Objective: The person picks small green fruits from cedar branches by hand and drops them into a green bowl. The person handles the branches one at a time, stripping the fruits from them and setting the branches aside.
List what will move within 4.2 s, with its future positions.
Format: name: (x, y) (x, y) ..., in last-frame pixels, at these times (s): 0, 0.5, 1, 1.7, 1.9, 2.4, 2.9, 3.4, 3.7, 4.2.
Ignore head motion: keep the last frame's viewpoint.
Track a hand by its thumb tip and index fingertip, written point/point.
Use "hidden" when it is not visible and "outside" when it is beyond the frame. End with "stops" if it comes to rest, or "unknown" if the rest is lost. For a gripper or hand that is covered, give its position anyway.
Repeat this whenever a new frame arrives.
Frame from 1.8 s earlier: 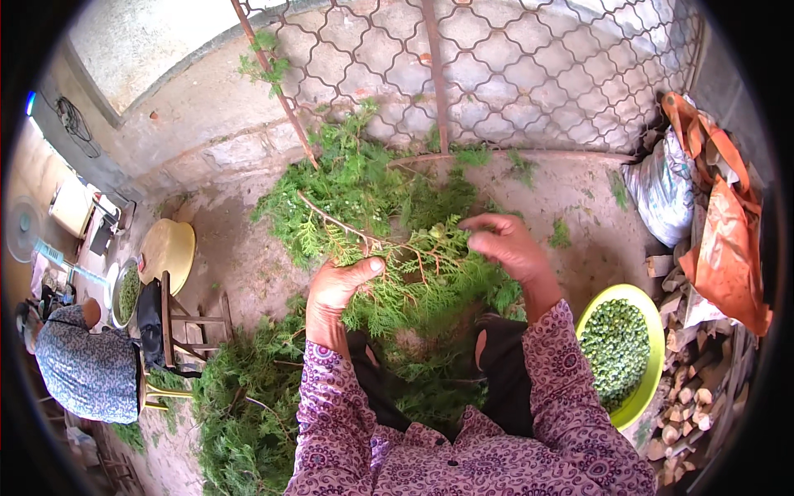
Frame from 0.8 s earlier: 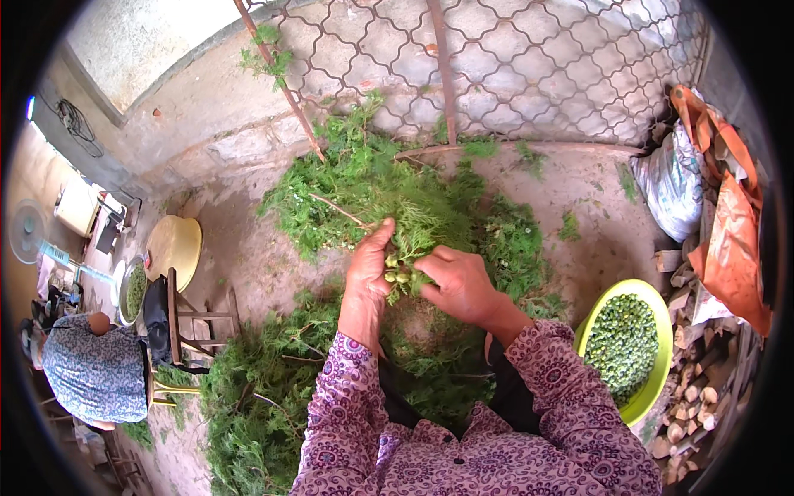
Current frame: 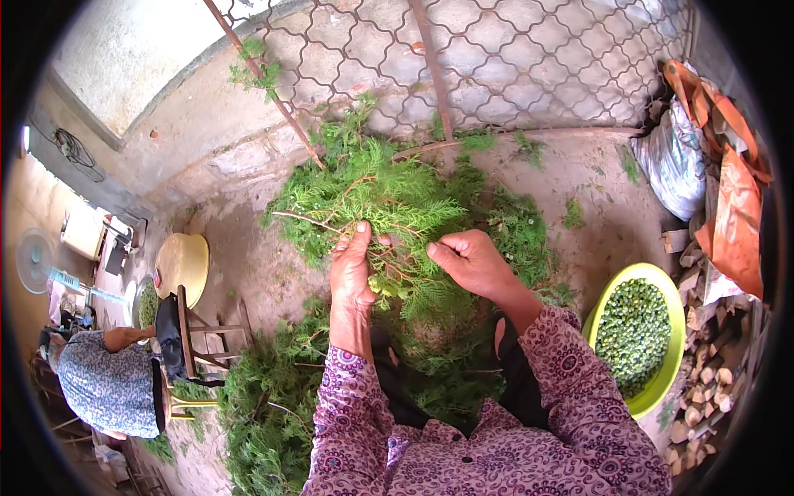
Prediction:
cedar branch with brown stem: (392, 236) (396, 237) (396, 241) (395, 229) (397, 223) (371, 228) (382, 235) (388, 250) (384, 248) (394, 245)
left hand: (362, 222)/(366, 225) (364, 226)/(375, 231) (363, 229)/(373, 234) (397, 251)/(393, 237) (388, 250)/(383, 238) (346, 243)/(346, 235) (360, 233)/(364, 232) (366, 233)/(371, 238) (349, 235)/(355, 235) (375, 228)/(380, 232)
right hand: (432, 245)/(453, 263) (418, 265)/(418, 264) (425, 268)/(419, 267) (440, 242)/(442, 238) (453, 226)/(457, 220) (445, 228)/(441, 225) (415, 263)/(415, 244) (406, 279)/(414, 270) (430, 268)/(426, 267) (412, 268)/(409, 247)

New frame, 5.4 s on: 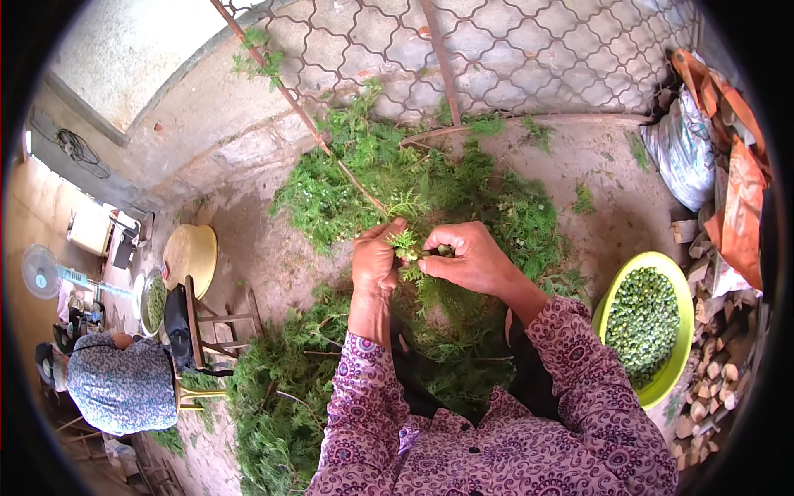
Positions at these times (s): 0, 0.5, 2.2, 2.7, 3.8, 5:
cedar branch with brown stem: (403, 242) (411, 231) (397, 246) (382, 240) (402, 243) (396, 258)
left hand: (399, 214)/(401, 221) (396, 214)/(400, 218) (380, 219)/(383, 222) (364, 217)/(370, 221) (399, 227)/(399, 241) (376, 230)/(383, 240)
right hand: (425, 261)/(430, 253) (432, 242)/(437, 241) (416, 235)/(425, 250) (412, 284)/(418, 285) (405, 258)/(412, 248) (430, 245)/(430, 241)

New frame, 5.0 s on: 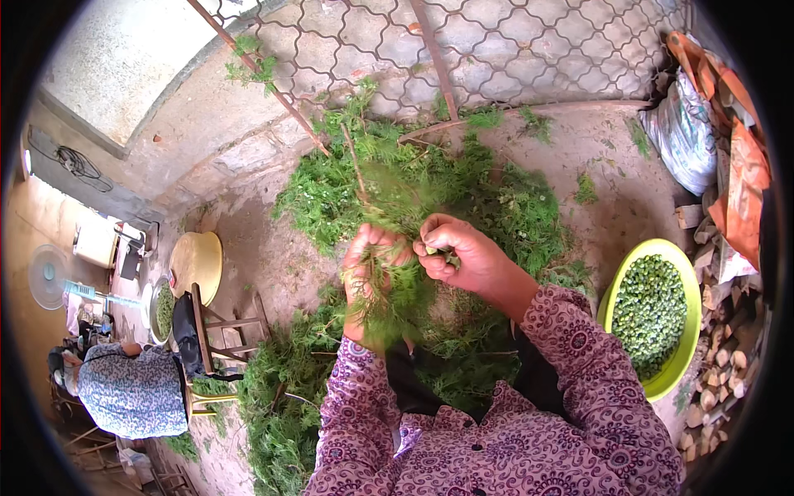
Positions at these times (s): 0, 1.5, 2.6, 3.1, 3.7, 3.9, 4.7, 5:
cedar branch with brown stem: (391, 258) (366, 241) hidden hidden hidden hidden hidden hidden
handful of small green fruits: (440, 253) (437, 260) (611, 231) hidden hidden hidden hidden hidden
left hand: (369, 231)/(377, 241) (315, 241)/(329, 264) (294, 350)/(285, 349) (327, 309)/(318, 299) (383, 293)/(376, 280) (404, 309)/(399, 294) (434, 329)/(431, 316) (441, 325)/(437, 312)
right hand: (423, 244)/(423, 239) (416, 244)/(424, 252) (613, 212)/(612, 213) (638, 317)/(637, 316) (568, 320)/(571, 317) (549, 318)/(553, 315) (498, 267)/(507, 269) (500, 249)/(506, 248)

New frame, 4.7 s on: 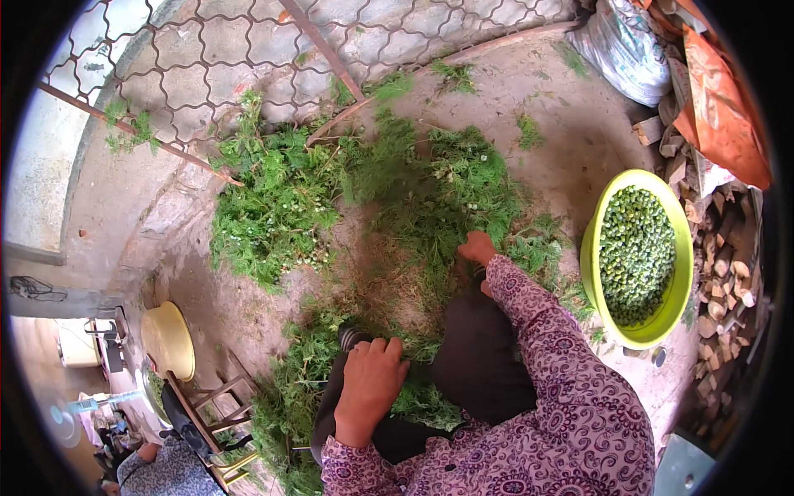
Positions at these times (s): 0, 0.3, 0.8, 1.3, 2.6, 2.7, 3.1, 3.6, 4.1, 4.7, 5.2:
small cedar sprig with fruits: (447, 213) (449, 211) (423, 220) (322, 265) (402, 231) (402, 231) (402, 231) (402, 231) (402, 231) hidden hidden
cedar branch with pale fruits: (471, 171) (471, 171) (471, 171) (471, 171) (471, 171) (471, 171) (471, 171) (464, 174) (435, 198) (428, 204) (428, 204)
left hand: (405, 363)/(395, 351) (410, 359)/(400, 347) (411, 341)/(399, 330) (399, 349)/(384, 339) (419, 377)/(415, 349) (414, 379)/(409, 347) (412, 381)/(407, 353) (409, 385)/(404, 360) stops
right hand: (458, 247)/(469, 244) (454, 231)/(461, 226) (443, 199)/(445, 204) (351, 251)/(345, 251) (437, 241)/(437, 232) (432, 225)/(434, 210) (472, 189)/(479, 186) (453, 211)/(458, 194) (439, 222)/(442, 216) (444, 204)/(445, 197) (458, 182)/(457, 175)

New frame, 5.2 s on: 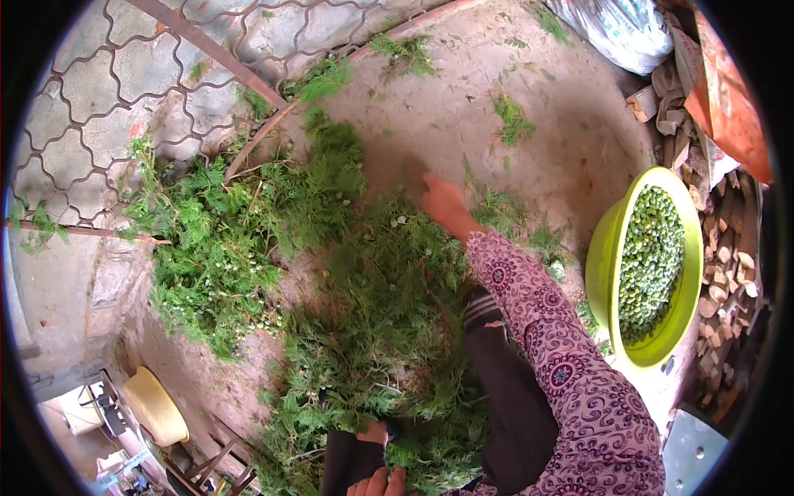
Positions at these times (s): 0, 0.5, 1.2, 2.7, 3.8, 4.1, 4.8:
cedar branch with pale fruits: (395, 238) (395, 238) (401, 238) (395, 358) outside outside outside
handful of small green fruits: hidden hidden hidden hidden outside (386, 490) hidden
left hand: (408, 494)/(397, 472) outside/(396, 474) outside/(398, 473) outside/(391, 483) outside/(298, 488) (256, 477)/(262, 460) (287, 469)/(292, 433)
right hand: (428, 195)/(425, 185) (424, 188)/(421, 187) (419, 196)/(419, 197) (459, 317)/(468, 313) outside (381, 489)/(356, 487) (343, 488)/(326, 464)

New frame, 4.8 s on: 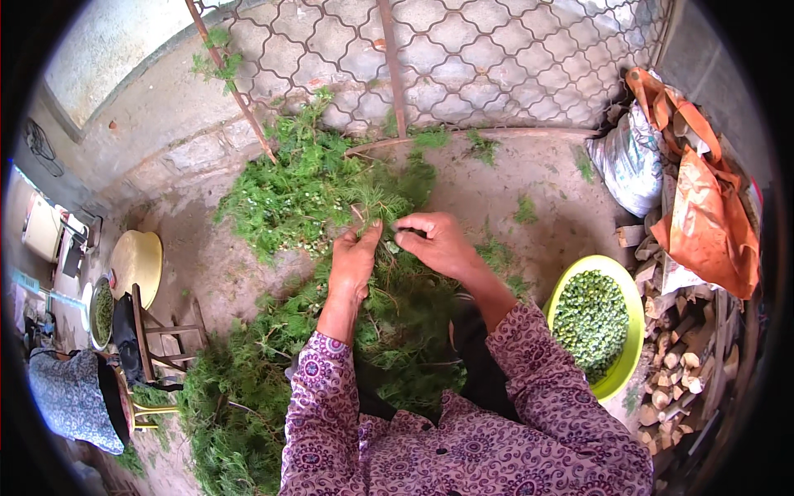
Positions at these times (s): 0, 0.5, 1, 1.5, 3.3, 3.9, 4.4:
cedar branch with pale fruits: (391, 254) (386, 265) (392, 269) (384, 263) (405, 299) (408, 310) (399, 291)
handful of small green fruits: hidden hidden hidden (439, 228) hidden (447, 228) (410, 256)
left hand: (377, 221)/(378, 222) (372, 227)/(373, 226) (374, 230)/(379, 233) (336, 226)/(343, 230) (387, 282)/(399, 253) (395, 285)/(395, 284) (388, 270)/(386, 262)
right hand: (397, 240)/(394, 231) (384, 262)/(400, 244) (388, 258)/(397, 251) (443, 213)/(423, 219) (406, 269)/(408, 269) (456, 225)/(437, 228) (389, 263)/(391, 246)

